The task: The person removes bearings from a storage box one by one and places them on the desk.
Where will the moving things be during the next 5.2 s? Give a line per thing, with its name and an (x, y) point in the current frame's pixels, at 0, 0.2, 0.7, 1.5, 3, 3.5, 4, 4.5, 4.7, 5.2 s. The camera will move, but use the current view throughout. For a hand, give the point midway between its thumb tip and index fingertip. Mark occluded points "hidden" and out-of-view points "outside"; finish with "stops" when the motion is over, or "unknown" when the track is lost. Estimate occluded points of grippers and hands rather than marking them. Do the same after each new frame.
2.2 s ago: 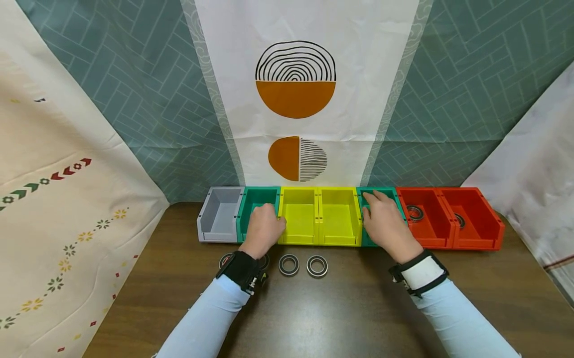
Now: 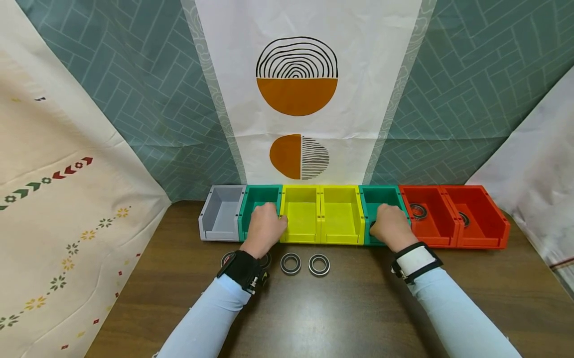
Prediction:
black and silver ball bearing: hidden (375, 223) (381, 209) (361, 213) (348, 257) (346, 262) stops
right hand: (375, 225) (374, 225) (375, 208) (353, 210) (342, 262) (342, 269) (340, 268) (351, 228) (370, 203) (407, 194)

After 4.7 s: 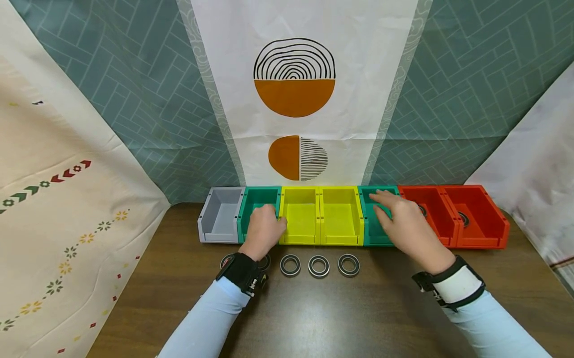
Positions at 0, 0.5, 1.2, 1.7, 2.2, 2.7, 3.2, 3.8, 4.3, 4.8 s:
black and silver ball bearing: (421, 210) (421, 210) (421, 210) hidden hidden hidden (418, 217) (428, 206) (417, 206) (400, 219)
right hand: (369, 203) (406, 194) (409, 204) (410, 215) (411, 218) (411, 219) (414, 218) (421, 205) (409, 206) (391, 218)

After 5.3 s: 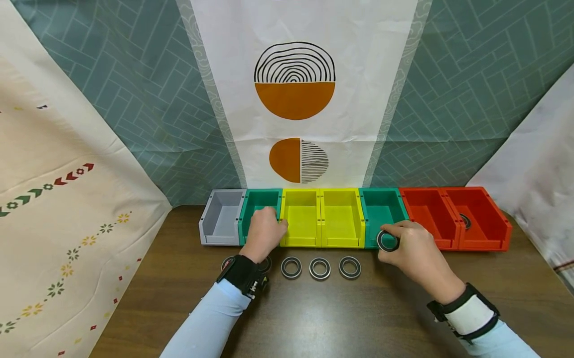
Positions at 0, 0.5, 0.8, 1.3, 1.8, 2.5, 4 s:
black and silver ball bearing: (388, 240) (379, 255) (376, 262) (376, 265) stops
right hand: (379, 239) (370, 255) (369, 263) (369, 268) (368, 269) (374, 245) (454, 204)

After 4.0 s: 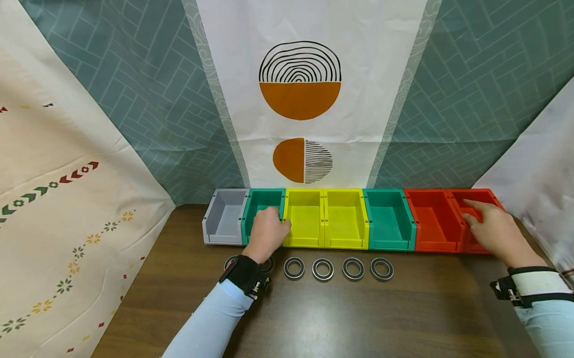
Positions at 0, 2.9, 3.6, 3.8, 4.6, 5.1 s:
black and silver ball bearing: hidden hidden (495, 211) (484, 210) (440, 227) (427, 243)

